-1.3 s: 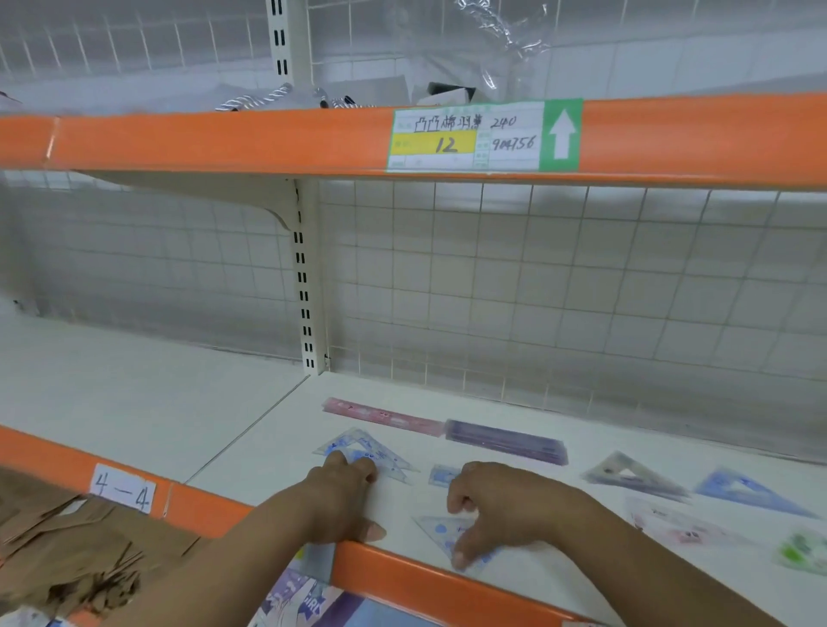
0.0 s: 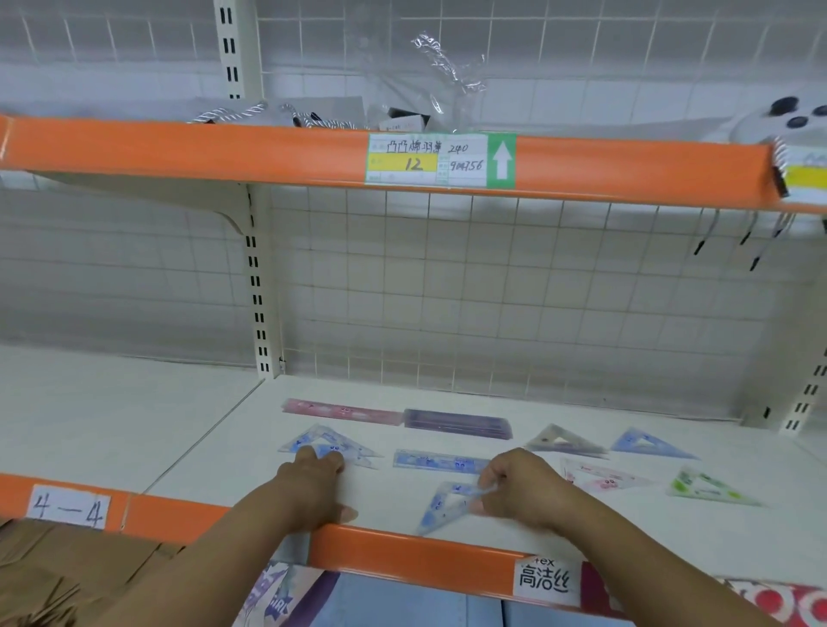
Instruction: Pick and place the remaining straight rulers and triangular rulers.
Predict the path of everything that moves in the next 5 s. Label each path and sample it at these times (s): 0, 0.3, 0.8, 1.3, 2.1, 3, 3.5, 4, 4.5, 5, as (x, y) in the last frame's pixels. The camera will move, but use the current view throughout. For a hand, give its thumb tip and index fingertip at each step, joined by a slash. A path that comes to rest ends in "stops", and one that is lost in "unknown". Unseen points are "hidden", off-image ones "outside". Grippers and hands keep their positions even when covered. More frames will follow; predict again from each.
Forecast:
blue patterned translucent triangular ruler: (451, 504) (452, 507) (467, 488) (555, 482) (653, 446) (635, 442) (637, 442) (649, 444) stops
left hand: (355, 512)/(340, 463) (356, 511)/(344, 462) (398, 496)/(388, 466) (493, 518)/(479, 491) (604, 534)/(570, 516) (623, 543)/(586, 521) (625, 543)/(593, 523) (614, 531)/(571, 510) (514, 481)/(488, 466) (499, 480)/(475, 465)
right hand: (469, 503)/(479, 492) (488, 510)/(515, 514) (500, 491)/(517, 499) (588, 495)/(610, 513) (676, 452)/(695, 460) (664, 443)/(660, 443) (667, 437)/(667, 438) (662, 449)/(663, 446) (611, 477)/(634, 497) (596, 484)/(616, 504)

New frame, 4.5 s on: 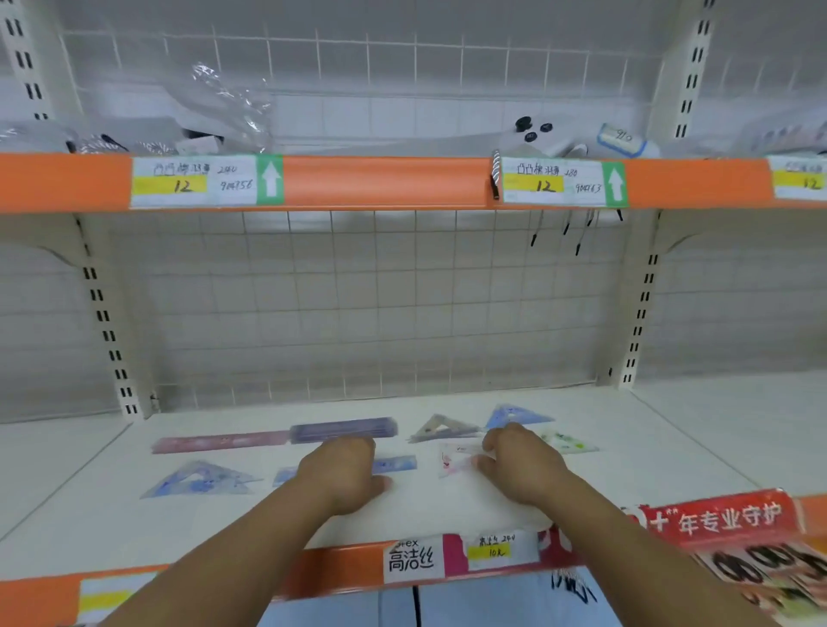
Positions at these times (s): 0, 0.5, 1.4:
left hand: (388, 474)/(367, 465) (370, 476)/(350, 467) (363, 496)/(346, 487)
right hand: (473, 451)/(492, 465) (454, 461)/(473, 475) (460, 475)/(478, 485)

